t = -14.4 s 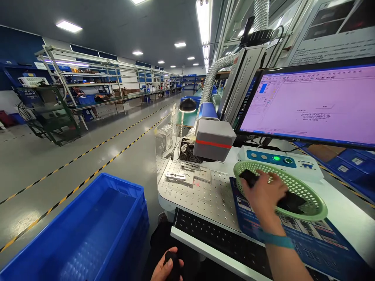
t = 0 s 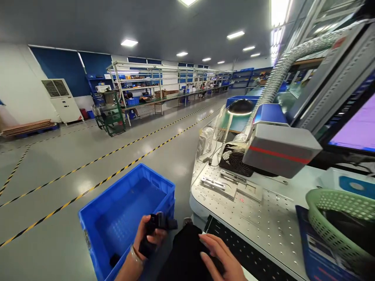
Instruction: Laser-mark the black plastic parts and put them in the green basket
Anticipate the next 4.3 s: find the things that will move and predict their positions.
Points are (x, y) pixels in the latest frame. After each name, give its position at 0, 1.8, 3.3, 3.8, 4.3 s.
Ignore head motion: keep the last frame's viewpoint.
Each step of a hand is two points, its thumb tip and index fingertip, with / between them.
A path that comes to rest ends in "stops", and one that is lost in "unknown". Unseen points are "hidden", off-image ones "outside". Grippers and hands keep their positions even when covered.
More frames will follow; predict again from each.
black plastic part: (168, 224) (242, 194) (242, 194) (269, 194) hidden
bunch of black plastic parts: (151, 230) hidden hidden hidden (216, 266)
right hand: (203, 255)/(200, 238) (260, 212)/(250, 198) (263, 227)/(263, 222) (270, 199)/(271, 187) (234, 280)/(228, 244)

